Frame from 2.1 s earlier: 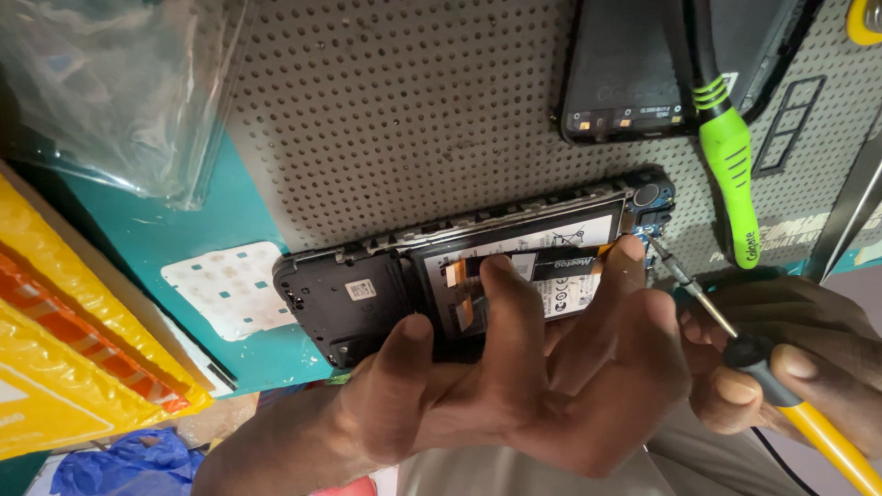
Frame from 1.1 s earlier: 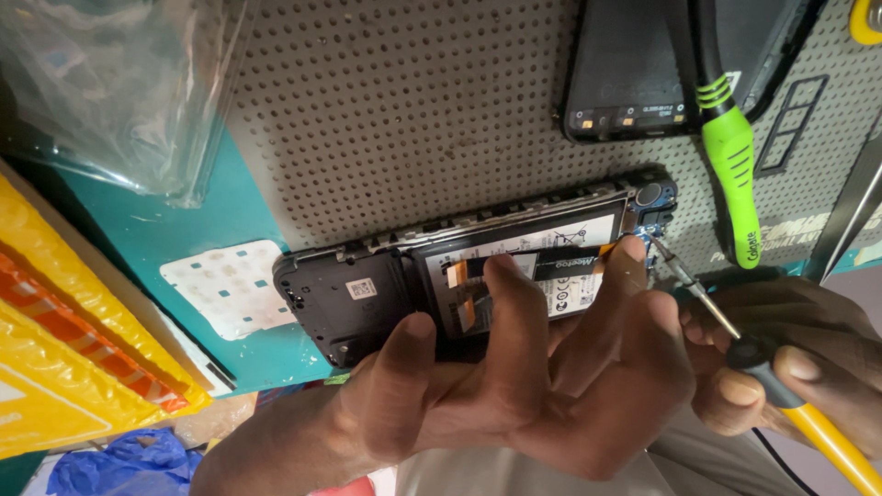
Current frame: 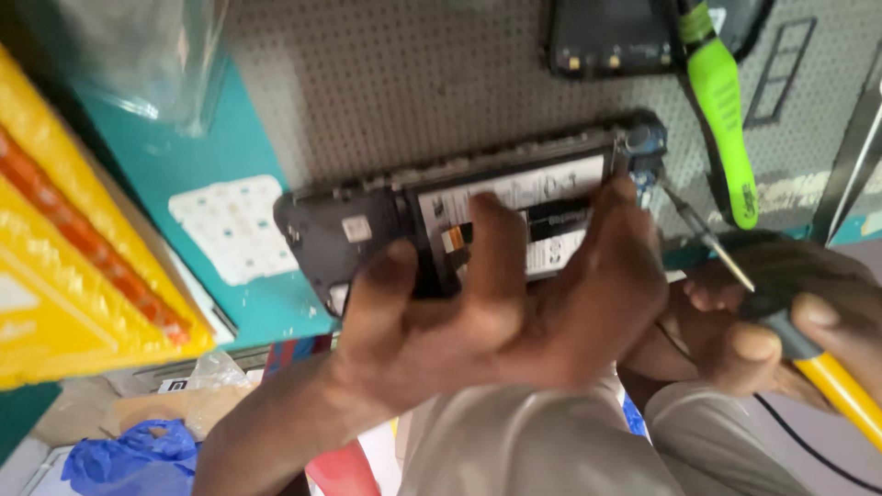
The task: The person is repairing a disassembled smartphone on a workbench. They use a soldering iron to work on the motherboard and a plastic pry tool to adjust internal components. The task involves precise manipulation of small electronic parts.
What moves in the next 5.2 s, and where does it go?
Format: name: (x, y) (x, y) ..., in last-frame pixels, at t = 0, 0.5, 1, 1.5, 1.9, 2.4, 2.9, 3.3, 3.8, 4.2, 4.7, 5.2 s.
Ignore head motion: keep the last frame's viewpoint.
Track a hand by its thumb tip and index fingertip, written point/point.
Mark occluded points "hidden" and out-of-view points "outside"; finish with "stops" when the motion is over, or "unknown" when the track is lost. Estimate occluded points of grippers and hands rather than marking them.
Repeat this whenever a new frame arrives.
yellow soldering iron: (799, 347) (816, 329) (826, 332) (815, 326) (818, 326) (820, 324) (814, 326) (832, 344) (829, 344) (825, 351) (808, 328) (838, 361)
left hand: (527, 246)/(546, 228) (531, 263)/(582, 221) (541, 277)/(591, 218) (561, 279)/(588, 219) (564, 288)/(595, 226) (578, 293)/(606, 200) (608, 299)/(607, 201) (578, 304)/(628, 217) (581, 306)/(628, 202) (578, 300)/(626, 204) (585, 303)/(598, 242) (654, 267)/(633, 258)
right hand: (766, 327)/(738, 293) (780, 314)/(865, 286) (767, 297)/(846, 280) (753, 296)/(818, 269) (764, 292)/(834, 260) (764, 286)/(836, 257) (756, 286)/(833, 263) (767, 307)/(841, 270) (767, 310)/(835, 268) (766, 317)/(826, 276) (751, 295)/(823, 266) (792, 334)/(859, 304)

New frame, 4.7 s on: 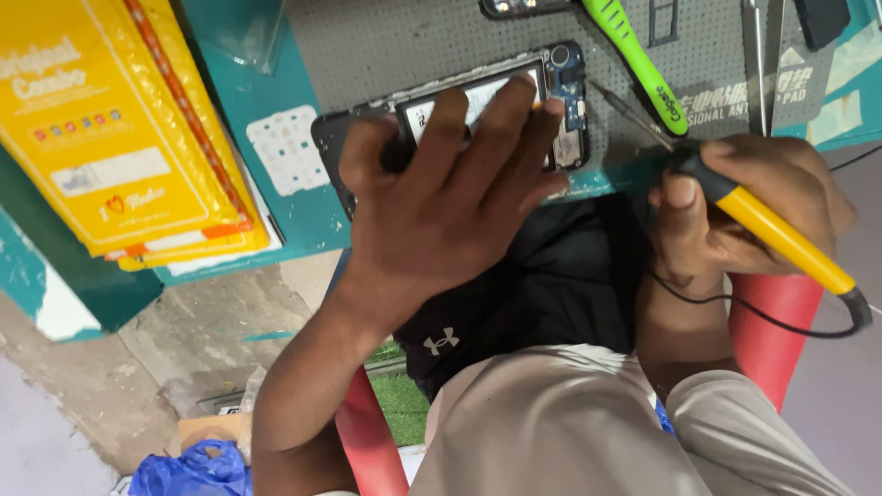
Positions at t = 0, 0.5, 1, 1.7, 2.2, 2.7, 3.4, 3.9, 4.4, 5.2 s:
yellow soldering iron: (724, 194) (737, 201) (734, 198) (747, 193) (743, 196) (751, 283) (740, 262) (729, 240) (771, 236) (774, 238)
metal tweezers: (763, 55) (763, 55) (763, 55) (763, 55) (763, 55) (763, 55) (763, 55) (694, 141) (572, 293) (546, 214)
left hand: (538, 172)/(527, 110) (564, 121)/(545, 111) (532, 135)/(514, 126) (550, 67)/(538, 37) (545, 83)/(527, 63) (547, 50)/(518, 48) (650, 131)/(628, 115) (858, 103)/(843, 87) (644, 262)/(651, 201) (577, 196)/(582, 158)
right hand: (672, 175)/(721, 148) (689, 177)/(735, 153) (683, 173)/(731, 149) (691, 182)/(729, 152) (690, 197)/(736, 165) (728, 257)/(690, 250) (694, 232)/(738, 196) (688, 215)/(715, 200) (722, 233)/(758, 204) (729, 239)/(766, 208)

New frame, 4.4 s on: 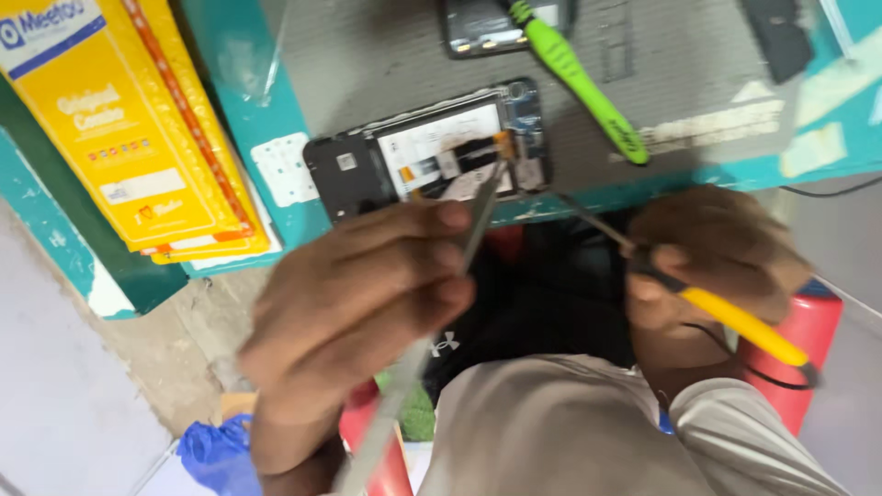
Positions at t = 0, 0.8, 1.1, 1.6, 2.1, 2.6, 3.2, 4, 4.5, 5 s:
yellow soldering iron: (684, 291) (691, 292) (687, 290) (693, 290) (690, 288) (679, 268) (677, 266) (676, 262) (658, 247) (652, 247)
metal tweezers: (420, 344) (454, 263) (454, 266) (447, 267) (448, 262) (451, 267) (448, 270) (491, 272) (508, 264) (505, 268)
left hand: (464, 326)/(457, 278) (477, 248)/(465, 219) (477, 250)/(468, 224) (466, 250)/(463, 221) (470, 240)/(461, 212) (475, 242)/(466, 216) (472, 248)/(469, 221) (486, 253)/(493, 217) (501, 230)/(503, 215) (499, 241)/(506, 222)
right hand: (636, 285)/(675, 258) (648, 289)/(690, 261) (640, 291)/(685, 260) (646, 286)/(692, 260) (643, 280)/(691, 258) (630, 261)/(672, 232) (633, 257)/(675, 229) (629, 240)/(667, 222) (602, 231)/(649, 210) (598, 233)/(646, 210)

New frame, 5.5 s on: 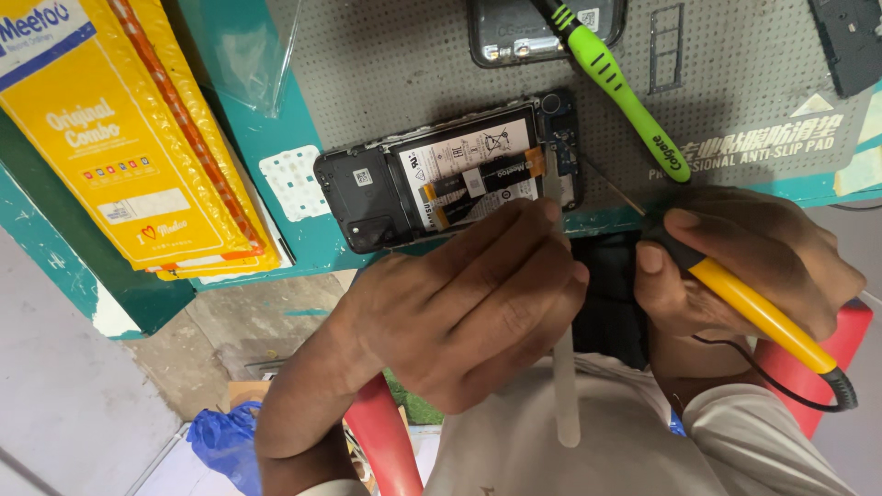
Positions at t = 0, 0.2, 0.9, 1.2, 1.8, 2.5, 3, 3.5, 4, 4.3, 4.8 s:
yellow soldering iron: (697, 265) (698, 265) (715, 265) (733, 273) (741, 278) (740, 278) (735, 278) (731, 277) (709, 258) (700, 254) (696, 247)
metal tweezers: (561, 300) (550, 303) (268, 230) (394, 293) (459, 296) (473, 281) (474, 285) (470, 314) (466, 323) (465, 322) (459, 327)
left hand: (545, 287)/(567, 263) (540, 278)/(563, 268) (318, 239)/(266, 209) (490, 273)/(435, 264) (536, 226)/(475, 247) (534, 218)/(486, 233) (538, 213)/(489, 233) (537, 222)/(490, 240) (528, 220)/(491, 244) (523, 222)/(486, 243) (511, 232)/(475, 243)
right hand: (636, 247)/(693, 226) (638, 246)/(694, 225) (655, 253)/(709, 264) (671, 248)/(726, 229) (686, 254)/(733, 232) (687, 256)/(734, 230) (676, 251)/(726, 230) (673, 250)/(723, 227) (648, 240)/(701, 209) (640, 234)/(696, 207) (639, 229)/(695, 197)

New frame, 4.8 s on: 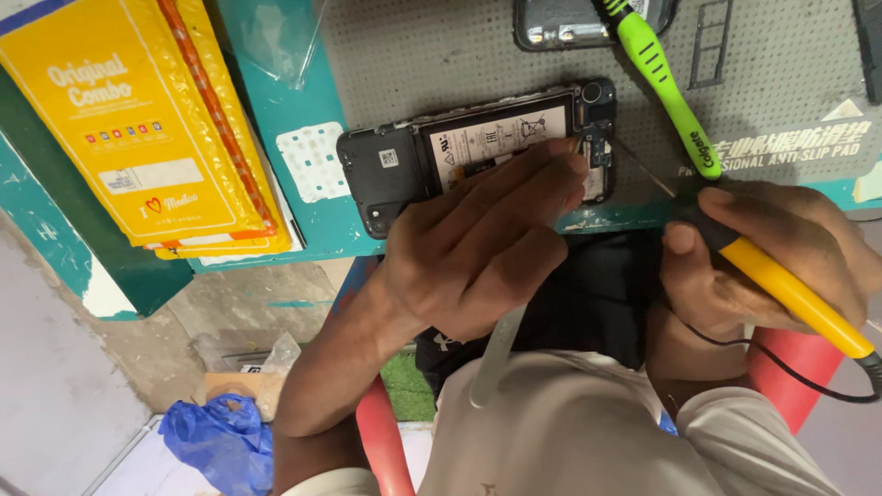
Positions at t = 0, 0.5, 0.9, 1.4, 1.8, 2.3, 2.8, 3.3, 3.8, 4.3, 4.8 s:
metal tweezers: (511, 316) (507, 316) (503, 315) (501, 311) (499, 313) stops
left hand: (568, 220)/(535, 228) (546, 225)/(525, 230) (531, 225)/(518, 230) (529, 221)/(516, 226) (527, 225)/(517, 227) (524, 223)/(513, 224) (524, 228)/(511, 228) stops
right hand: (674, 226)/(728, 196) (675, 221)/(735, 191) (676, 217)/(736, 189) (665, 217)/(726, 187) (663, 213)/(730, 187) (657, 218)/(721, 193) stops

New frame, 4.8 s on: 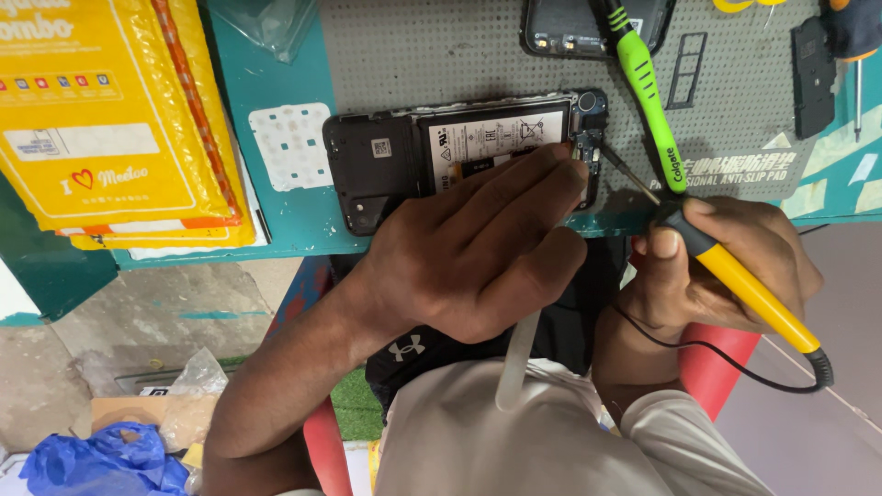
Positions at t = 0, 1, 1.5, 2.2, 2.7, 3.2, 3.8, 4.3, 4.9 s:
yellow soldering iron: (706, 251) outside (802, 241) (778, 206) (778, 205) (781, 203) (800, 216) (698, 287) (664, 269)
left hand: (562, 232)/(550, 231) (570, 245)/(548, 249) (573, 242)/(547, 248) (559, 244)/(540, 249) (566, 245)/(539, 248) (559, 243)/(538, 246) (562, 250)/(543, 250) (555, 240)/(544, 241) (548, 223)/(546, 227)
right hand: (661, 228)/(704, 202) outside (780, 233)/(833, 225) (760, 183)/(802, 186) (761, 181)/(799, 183) (763, 179)/(803, 180) (796, 211)/(833, 201) (669, 271)/(713, 258) (637, 255)/(674, 246)

